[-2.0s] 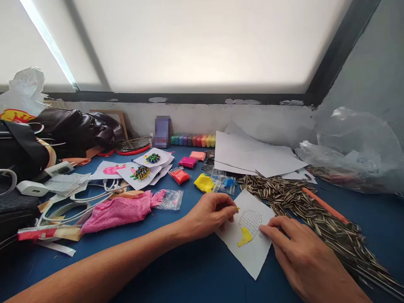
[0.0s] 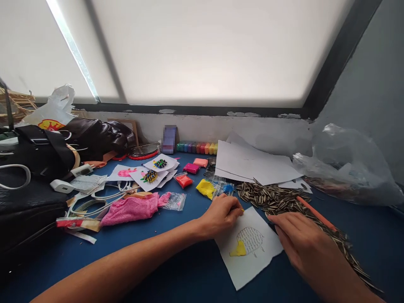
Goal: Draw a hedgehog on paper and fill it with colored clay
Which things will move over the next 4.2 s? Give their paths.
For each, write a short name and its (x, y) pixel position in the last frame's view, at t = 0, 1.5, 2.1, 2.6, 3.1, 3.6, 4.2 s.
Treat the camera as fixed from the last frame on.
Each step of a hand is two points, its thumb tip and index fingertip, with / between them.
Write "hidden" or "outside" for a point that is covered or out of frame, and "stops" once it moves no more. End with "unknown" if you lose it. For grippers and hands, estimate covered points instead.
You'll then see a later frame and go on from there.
paper with yellow-headed hedgehog drawing: (248, 243) (248, 251) (249, 241) (243, 236) stops
left hand: (241, 210)/(243, 216) (237, 208)/(237, 214) (233, 205)/(232, 210) (232, 206)/(232, 210) (231, 206)/(232, 210) (231, 210)/(232, 210) (230, 211)/(233, 209)
right hand: (279, 227)/(266, 220) (260, 214)/(254, 216) (268, 211)/(258, 214) (248, 254)/(235, 243) (244, 258)/(232, 243) (240, 256)/(231, 238) (236, 256)/(227, 238)

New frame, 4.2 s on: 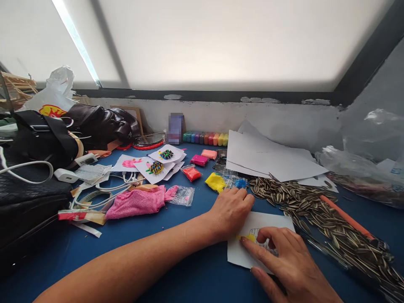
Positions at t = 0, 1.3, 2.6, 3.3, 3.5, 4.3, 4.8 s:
right hand: (254, 262)/(243, 241) (260, 270)/(248, 246) (263, 269)/(251, 247) (259, 263)/(250, 237) (263, 262)/(254, 235) (266, 266)/(251, 248) (260, 270)/(248, 248)

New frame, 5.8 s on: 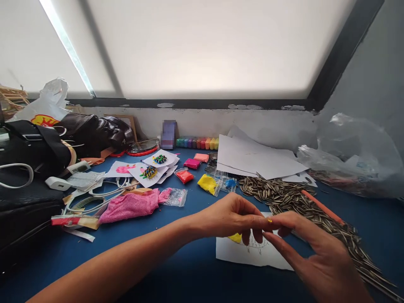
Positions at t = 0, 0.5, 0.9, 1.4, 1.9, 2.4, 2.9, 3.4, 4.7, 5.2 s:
small bag of yellow clay: (208, 184) (208, 184) (212, 186) (220, 178) (246, 200) (254, 207) (256, 208) (251, 207) (252, 221) (253, 222)
left hand: (273, 222)/(269, 239) (256, 203)/(256, 214) (207, 190)/(218, 178) (216, 183)/(226, 170) (247, 210)/(258, 190) (251, 212)/(266, 198) (258, 216)/(271, 200) (253, 214)/(263, 200) (271, 219)/(267, 217) (277, 222)/(267, 214)
right hand: (267, 232)/(265, 222) (269, 217)/(266, 222) (259, 203)/(261, 217) (260, 209)/(260, 209) (265, 206)/(260, 216) (269, 204)/(264, 221) (266, 208)/(265, 220) (261, 214)/(270, 218) (261, 216)/(257, 217) (261, 213)/(264, 214)

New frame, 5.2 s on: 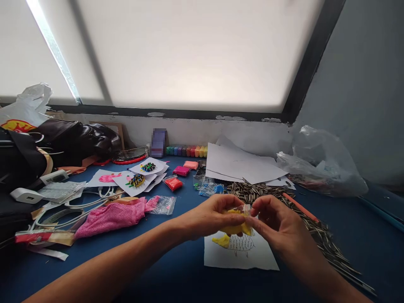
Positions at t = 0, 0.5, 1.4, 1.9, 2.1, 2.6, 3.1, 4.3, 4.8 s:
small bag of yellow clay: (237, 222) (231, 221) (213, 199) (215, 197) (220, 199) (218, 199) (221, 199) (203, 193) (196, 192)
left hand: (258, 218)/(250, 214) (249, 220)/(240, 219) (226, 195)/(220, 199) (219, 199)/(223, 196) (222, 204)/(228, 194) (226, 191)/(227, 192) (221, 198)/(226, 191) (208, 189)/(212, 178) (201, 182)/(204, 174)
right hand: (244, 213)/(248, 214) (242, 217)/(241, 225) (244, 208)/(242, 216) (244, 208)/(244, 223) (244, 206)/(245, 224) (245, 207)/(247, 224) (243, 207)/(245, 224) (241, 212)/(246, 229) (241, 212)/(246, 230)

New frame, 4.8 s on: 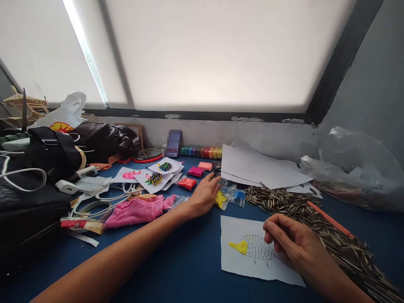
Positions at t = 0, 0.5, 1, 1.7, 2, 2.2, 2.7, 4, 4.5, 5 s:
small bag of red clay: (186, 183) (211, 194) (251, 211) (253, 220) (256, 223) (256, 223) (256, 221) (258, 223) (256, 230) (256, 222)
left hand: (216, 185)/(219, 177) (194, 184)/(199, 184) (254, 209)/(258, 198) (259, 217)/(262, 218) (262, 219)/(262, 225) (262, 218)/(262, 225) (262, 219)/(264, 219) (264, 221)/(261, 218) (268, 218)/(258, 224) (261, 220)/(258, 213)
right hand: (261, 220)/(266, 240) (261, 220)/(266, 240) (263, 216)/(256, 230) (265, 214)/(263, 233) (263, 215)/(262, 233) (263, 215)/(263, 233) (263, 224)/(265, 235) (258, 232)/(254, 230) (256, 237)/(251, 232) (264, 230)/(267, 226)

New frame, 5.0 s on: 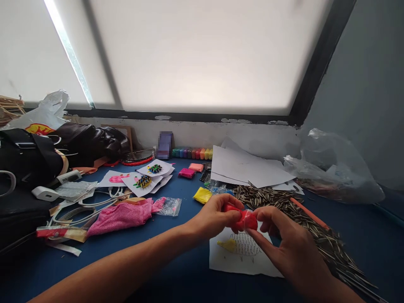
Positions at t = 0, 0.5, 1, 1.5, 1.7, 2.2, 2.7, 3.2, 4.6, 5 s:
small bag of red clay: (242, 220) (238, 221) (235, 219) (240, 223) (235, 215) (236, 219) (233, 221) (226, 206) hidden (193, 184)
lump of red clay: hidden (249, 225) (251, 233) (259, 224) (252, 225) (256, 226) (255, 229) (261, 221) (257, 224) (253, 220)
left hand: (246, 217)/(244, 211) (251, 217)/(239, 216) (252, 229)/(246, 212) (250, 216)/(246, 214) (249, 228)/(244, 211) (251, 231)/(249, 219) (255, 229)/(247, 232) (241, 213)/(232, 208) (214, 187)/(220, 184) (266, 232)/(265, 227)
right hand: (249, 226)/(252, 222) (248, 231)/(241, 218) (249, 235)/(248, 235) (255, 226)/(256, 229) (246, 227)/(245, 226) (250, 227)/(246, 232) (244, 229)/(243, 236) (252, 221)/(251, 231) (252, 219)/(247, 219) (251, 224)/(245, 222)

